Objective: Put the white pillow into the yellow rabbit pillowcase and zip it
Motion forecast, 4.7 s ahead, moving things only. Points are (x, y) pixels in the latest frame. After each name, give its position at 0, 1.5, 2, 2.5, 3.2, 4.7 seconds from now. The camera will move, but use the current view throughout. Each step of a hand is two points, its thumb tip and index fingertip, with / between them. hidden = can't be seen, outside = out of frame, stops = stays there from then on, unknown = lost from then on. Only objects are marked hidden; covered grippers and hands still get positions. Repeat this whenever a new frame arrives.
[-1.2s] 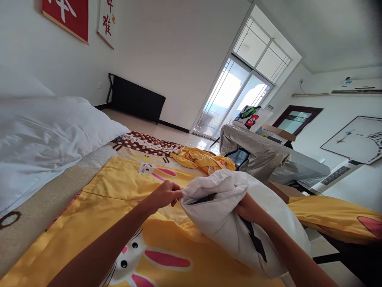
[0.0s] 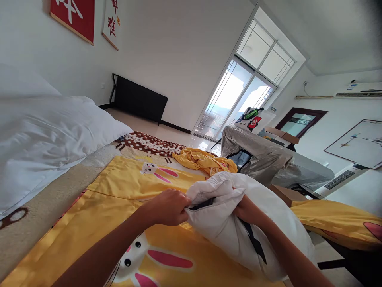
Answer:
white pillow: (255, 225) hidden (299, 202) (271, 207) (236, 212) (250, 230)
yellow rabbit pillowcase: (149, 231) (149, 231) (149, 231) (149, 231) (125, 212) (144, 222)
left hand: (182, 214)/(181, 216) (161, 184)/(159, 190) (197, 258)/(193, 234) (178, 249)/(183, 249) (158, 187)/(160, 186) (171, 179)/(171, 184)

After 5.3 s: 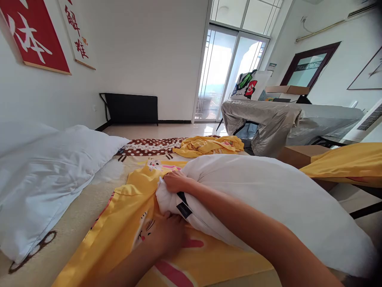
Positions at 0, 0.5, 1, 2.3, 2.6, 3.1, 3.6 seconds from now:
white pillow: (263, 203) (271, 204) hidden (266, 176) (271, 196) (265, 205) (274, 199)
yellow rabbit pillowcase: (140, 219) (137, 215) (149, 229) (169, 218) (167, 225) (149, 220) (160, 229)
left hand: (185, 234)/(188, 224) (189, 233)/(181, 228) (177, 201)/(175, 207) (212, 211)/(207, 211) (203, 207)/(197, 212) (204, 256)/(199, 251) (180, 185)/(184, 182)

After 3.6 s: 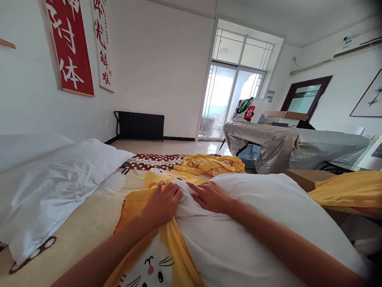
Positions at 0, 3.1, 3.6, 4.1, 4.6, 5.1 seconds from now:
white pillow: (263, 219) (221, 186) stops
yellow rabbit pillowcase: (152, 239) (161, 196) (163, 193) (157, 187) (166, 187) (166, 187)
left hand: (174, 198)/(178, 195) (136, 184)/(137, 192) (151, 190)/(153, 188) (139, 185)/(140, 181) (122, 180)/(125, 179) (159, 183)/(156, 194)
right hand: (192, 194)/(186, 183) (169, 188)/(174, 190) (172, 179)/(168, 178) (163, 202)/(163, 199) (184, 174)/(185, 177) (182, 175)/(183, 175)

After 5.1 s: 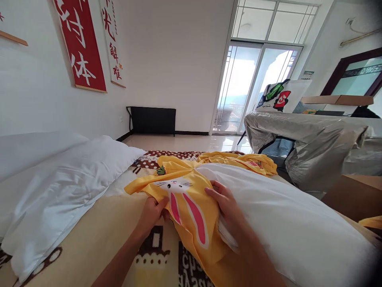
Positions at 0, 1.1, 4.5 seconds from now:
yellow rabbit pillowcase: (182, 201) (177, 194) (185, 203)
left hand: (172, 195)/(169, 208) (199, 244)/(206, 241) (167, 199)/(167, 205)
right hand: (204, 187)/(203, 185) (172, 226)/(170, 219) (189, 201)/(191, 209)

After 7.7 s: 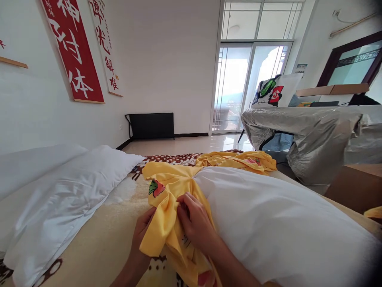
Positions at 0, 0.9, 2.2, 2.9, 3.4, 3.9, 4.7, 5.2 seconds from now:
yellow rabbit pillowcase: (174, 203) (171, 205) (170, 212) (164, 222) (154, 223) (176, 232) (173, 227) (171, 220)
left hand: (164, 213)/(166, 215) (168, 210)/(170, 216) (144, 198)/(146, 193) (140, 225)/(139, 222) (133, 195)/(138, 195) (131, 206)/(136, 206) (133, 215)/(135, 211) (127, 195)/(132, 193)
right hand: (178, 206)/(177, 210) (171, 211)/(169, 214) (171, 271)/(169, 271) (177, 238)/(188, 236) (181, 266)/(174, 250) (221, 219)/(228, 226) (198, 200)/(200, 194) (120, 220)/(132, 213)

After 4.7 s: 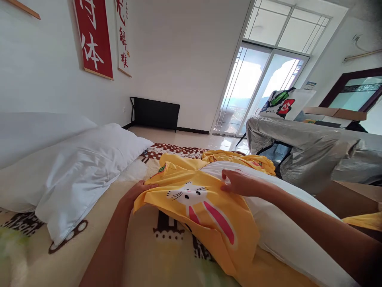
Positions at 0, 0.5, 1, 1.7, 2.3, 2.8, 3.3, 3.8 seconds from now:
left hand: (160, 190)/(160, 188) (156, 172)/(159, 172) (156, 176)/(160, 175) (152, 170)/(154, 171) (167, 175)/(165, 179) (168, 169)/(164, 176) (169, 172)/(167, 179) (168, 170)/(168, 173)
right hand: (224, 186)/(225, 182) (159, 192)/(167, 187) (182, 221)/(187, 221) (163, 171)/(165, 174) (166, 175)/(164, 175) (166, 174)/(167, 177) (169, 175)/(174, 179) (180, 177)/(183, 178)

